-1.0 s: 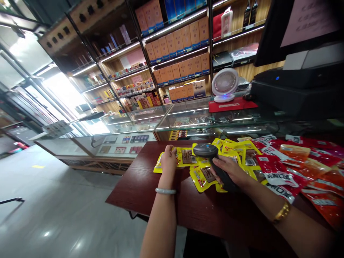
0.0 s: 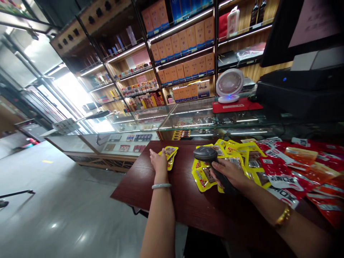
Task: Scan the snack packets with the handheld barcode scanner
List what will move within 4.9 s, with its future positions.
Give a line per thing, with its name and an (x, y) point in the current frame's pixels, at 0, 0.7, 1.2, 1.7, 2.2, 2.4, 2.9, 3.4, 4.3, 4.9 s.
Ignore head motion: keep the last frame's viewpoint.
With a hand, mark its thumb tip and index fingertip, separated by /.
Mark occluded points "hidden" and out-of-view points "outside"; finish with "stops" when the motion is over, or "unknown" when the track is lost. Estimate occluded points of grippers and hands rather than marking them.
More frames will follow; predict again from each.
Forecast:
black handheld barcode scanner: (212, 161) (224, 151) (227, 147) (223, 151) (222, 153) (222, 153) (225, 152) (227, 151) (221, 154) (221, 155)
yellow snack packet: hidden (208, 151) (201, 146) (189, 140) (176, 150) (183, 151) (183, 151) hidden hidden hidden
yellow snack packet: hidden hidden (208, 156) (208, 156) (208, 156) (208, 156) (199, 147) (178, 143) (164, 145) (164, 145)
yellow snack packet: hidden hidden hidden hidden hidden hidden (204, 163) (204, 163) (193, 147) (183, 147)
right hand: (212, 162)/(212, 167) (223, 151)/(222, 157) (225, 148)/(225, 155) (221, 151)/(223, 160) (220, 154)/(222, 160) (220, 154)/(221, 160) (221, 151)/(225, 158) (222, 151)/(225, 158) (219, 155)/(222, 164) (218, 157)/(223, 165)

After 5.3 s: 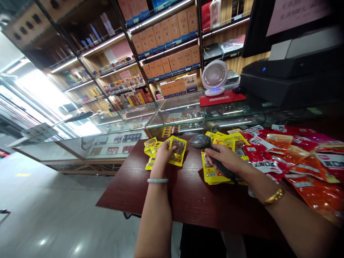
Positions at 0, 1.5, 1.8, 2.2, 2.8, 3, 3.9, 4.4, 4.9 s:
black handheld barcode scanner: (207, 148) (214, 146) (213, 149) (248, 165) (281, 200) (273, 198) (262, 198) stops
yellow snack packet: (176, 150) (165, 150) (165, 150) hidden hidden hidden hidden hidden hidden
yellow snack packet: (210, 161) (194, 154) (189, 153) (174, 162) (174, 162) (174, 162) (174, 162) (174, 162) hidden
yellow snack packet: (217, 174) (217, 174) (217, 174) (217, 174) (237, 167) (237, 170) (245, 171) stops
yellow snack packet: hidden hidden hidden hidden (228, 149) (228, 149) (228, 149) (232, 159) (196, 146)
left hand: (177, 149)/(172, 149) (182, 143)/(181, 145) (175, 142)/(175, 143) (194, 147)/(193, 144) (221, 176)/(211, 160) (218, 176)/(208, 161) (217, 159)/(203, 155) (215, 159)/(213, 159) (189, 152)/(182, 150)
right hand: (204, 149)/(209, 157) (212, 147)/(217, 154) (210, 150)/(215, 156) (247, 172)/(247, 174) (285, 210)/(284, 217) (276, 209)/(276, 216) (265, 210)/(260, 209) (267, 208)/(262, 211) (268, 211)/(262, 210)

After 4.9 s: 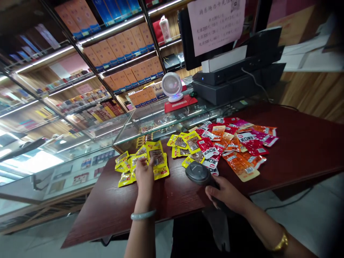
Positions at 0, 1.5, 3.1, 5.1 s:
yellow snack packet: (194, 158) hidden (142, 164) hidden
yellow snack packet: (192, 141) (192, 141) (161, 151) (156, 167)
yellow snack packet: (178, 141) (178, 141) (178, 141) (153, 151)
right hand: (205, 188)/(206, 189) (208, 182)/(208, 185) stops

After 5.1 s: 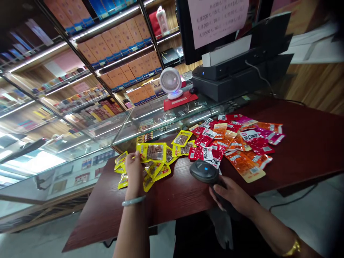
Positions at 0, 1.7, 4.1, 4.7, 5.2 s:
black handheld barcode scanner: (211, 178) (212, 178) hidden (212, 177) (219, 174)
yellow snack packet: (182, 138) hidden (142, 153) stops

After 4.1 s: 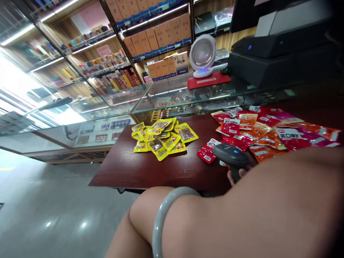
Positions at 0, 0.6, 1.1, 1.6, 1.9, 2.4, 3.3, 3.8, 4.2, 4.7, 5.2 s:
black handheld barcode scanner: hidden (235, 161) (245, 160) (253, 152) (248, 150) (248, 151) (265, 147) (248, 152) (253, 152) (257, 150) (257, 151)
red and white snack packet: (209, 151) (209, 151) (211, 149) (205, 125) (208, 124) (202, 126) (196, 125) hidden hidden hidden hidden
red and white snack packet: hidden hidden hidden (233, 122) (233, 122) (233, 122) (233, 121) (221, 120) (201, 126) stops
orange snack packet: hidden hidden hidden hidden hidden hidden hidden (231, 124) (231, 124) (231, 124) (230, 134)

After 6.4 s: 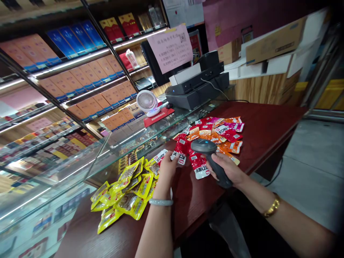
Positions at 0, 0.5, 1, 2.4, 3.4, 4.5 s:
red and white snack packet: (181, 149) (168, 159) (167, 157) (167, 157) (167, 157) hidden
red and white snack packet: (200, 168) (200, 168) (201, 169) (166, 169) (166, 169) hidden
red and white snack packet: hidden hidden hidden (190, 150) (180, 166) (180, 166)
orange snack packet: hidden hidden hidden hidden (192, 139) (189, 151)
left hand: (179, 155)/(178, 157) (164, 157)/(160, 158) (199, 163)/(190, 162) (190, 154)/(186, 156) (161, 153)/(158, 151) (180, 152)/(181, 153)

